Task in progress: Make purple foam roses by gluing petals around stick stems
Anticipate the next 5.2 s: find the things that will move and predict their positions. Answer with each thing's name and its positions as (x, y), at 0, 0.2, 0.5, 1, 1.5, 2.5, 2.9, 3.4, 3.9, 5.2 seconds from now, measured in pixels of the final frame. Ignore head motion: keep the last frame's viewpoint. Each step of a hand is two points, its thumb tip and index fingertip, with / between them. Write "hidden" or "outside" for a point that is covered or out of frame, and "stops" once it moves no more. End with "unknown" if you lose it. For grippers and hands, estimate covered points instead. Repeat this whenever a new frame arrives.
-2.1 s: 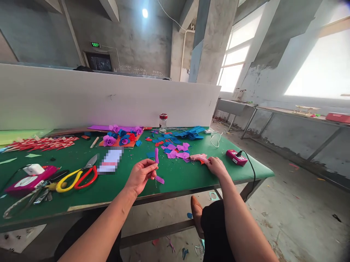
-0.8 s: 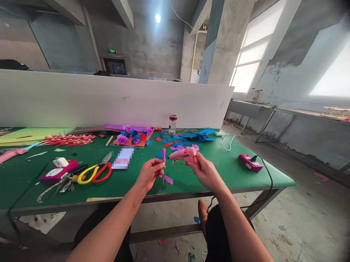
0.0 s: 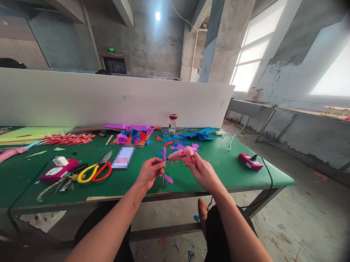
pink hot glue gun: (183, 154) (183, 153) (183, 153) (185, 153) (184, 154) (193, 151) (212, 153) (217, 160) stops
purple foam rosebud on a stick stem: (164, 154) (164, 153) (164, 153) (164, 154) (164, 153) (164, 154) (166, 154) (168, 154) (166, 154) (156, 149)
left hand: (166, 163)/(163, 164) (166, 163)/(163, 164) (166, 163)/(163, 164) (166, 163)/(163, 164) (167, 163)/(163, 164) (167, 163)/(164, 163) (169, 163)/(166, 163) (170, 164)/(167, 164) (169, 164)/(167, 163) (160, 156)/(157, 158)
right hand: (189, 163)/(185, 154) (189, 163)/(186, 153) (190, 163)/(186, 153) (191, 162)/(188, 153) (189, 163)/(186, 155) (197, 157)/(197, 158) (213, 157)/(216, 162) (220, 161)/(223, 166) (180, 160)/(175, 158) (172, 157)/(170, 162)

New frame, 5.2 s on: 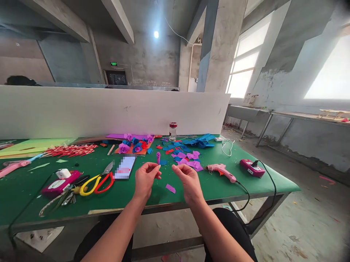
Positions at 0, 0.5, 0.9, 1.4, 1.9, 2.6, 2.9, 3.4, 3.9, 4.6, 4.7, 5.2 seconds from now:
purple foam rosebud on a stick stem: (159, 158) (172, 164) (172, 166) (168, 170) (169, 170) (172, 172) (171, 168) (173, 166) (174, 166) (176, 167) (177, 167) (172, 164)
left hand: (162, 165)/(159, 167) (172, 171)/(169, 174) (172, 171)/(170, 171) (163, 169)/(167, 168) (163, 170)/(167, 169) (169, 171)/(172, 170) (173, 172)/(173, 174) (174, 173)/(173, 174) (173, 174)/(173, 175) (174, 175)/(174, 176) (174, 175)/(174, 175) (171, 171)/(169, 174)
right hand: (175, 166)/(173, 171) (170, 170)/(172, 171) (171, 172)/(171, 170) (177, 168)/(176, 172) (177, 172)/(174, 172) (178, 173)/(175, 175) (177, 171)/(175, 175) (177, 169)/(177, 167) (178, 168)/(177, 168) (179, 168)/(179, 171) (179, 169)/(179, 172) (180, 166)/(179, 165)

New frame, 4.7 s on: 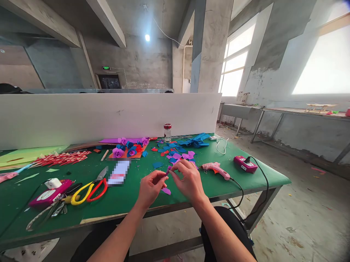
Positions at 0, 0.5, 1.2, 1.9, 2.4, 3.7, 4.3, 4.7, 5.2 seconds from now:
purple foam rosebud on a stick stem: (170, 170) (165, 167) (172, 166) (170, 164) (169, 163) (171, 165) (173, 162) (174, 163) (165, 155)
left hand: (167, 177)/(167, 178) (165, 174)/(163, 176) (169, 177)/(168, 177) (170, 177)/(169, 180) (170, 177)/(169, 180) (172, 177)/(171, 181) (175, 176)/(173, 178) (175, 168)/(180, 174) (167, 160)/(168, 163)

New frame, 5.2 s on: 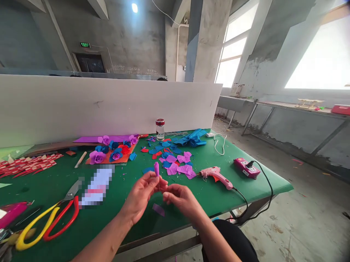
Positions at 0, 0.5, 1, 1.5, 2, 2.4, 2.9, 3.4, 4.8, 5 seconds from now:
pink hot glue gun: (214, 174) (214, 174) (214, 174) (214, 174) (214, 174) (214, 174) (214, 174) (216, 173) hidden (182, 187)
purple foam rosebud on a stick stem: (157, 170) (154, 171) (155, 171) (156, 173) (156, 173) (152, 172) (154, 176) (157, 174) (161, 177) (161, 177)
purple foam petal: hidden hidden hidden hidden (185, 167) (191, 161) (164, 193) (161, 193) (161, 196) (161, 197)
left hand: (160, 177)/(161, 180) (159, 175)/(157, 183) (159, 177)/(161, 176) (159, 179)/(162, 178) (160, 179)/(162, 179) (158, 177)/(159, 177) (164, 187)/(162, 190) (160, 187)/(156, 189) (158, 191)/(158, 195) (158, 191)/(158, 195)
right hand: (164, 192)/(163, 193) (195, 161)/(195, 163) (193, 158)/(191, 158) (190, 163)/(190, 162) (192, 164)/(191, 164) (194, 159)/(188, 155) (170, 183)/(164, 167) (220, 171)/(221, 173) unknown

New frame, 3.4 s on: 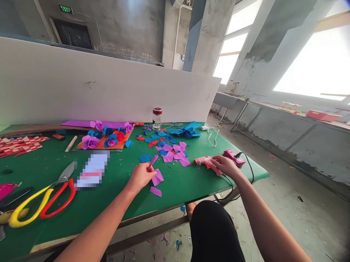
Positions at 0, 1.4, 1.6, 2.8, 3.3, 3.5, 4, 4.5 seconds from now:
pink hot glue gun: (207, 162) hidden (177, 173) (170, 176) (169, 176) (170, 175) (171, 174) (172, 173)

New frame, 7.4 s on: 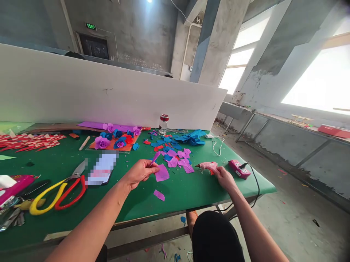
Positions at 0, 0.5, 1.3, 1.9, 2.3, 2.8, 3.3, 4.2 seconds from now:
purple foam rosebud on a stick stem: (156, 157) (153, 157) (156, 154) (164, 156) (165, 156) (166, 157) (166, 157) (162, 156)
purple foam petal: (162, 173) (157, 173) (169, 155) (167, 156) (167, 156) (166, 157) stops
left hand: (162, 169)/(157, 171) (158, 168)/(156, 170) (156, 162)/(153, 166) (164, 166)/(162, 168) stops
right hand: (213, 170)/(215, 173) (165, 170)/(162, 172) (171, 156)/(168, 160) (170, 157)/(169, 161) (171, 158)/(169, 161) (170, 158)/(169, 161) (170, 158)/(168, 162) (165, 161)/(164, 162)

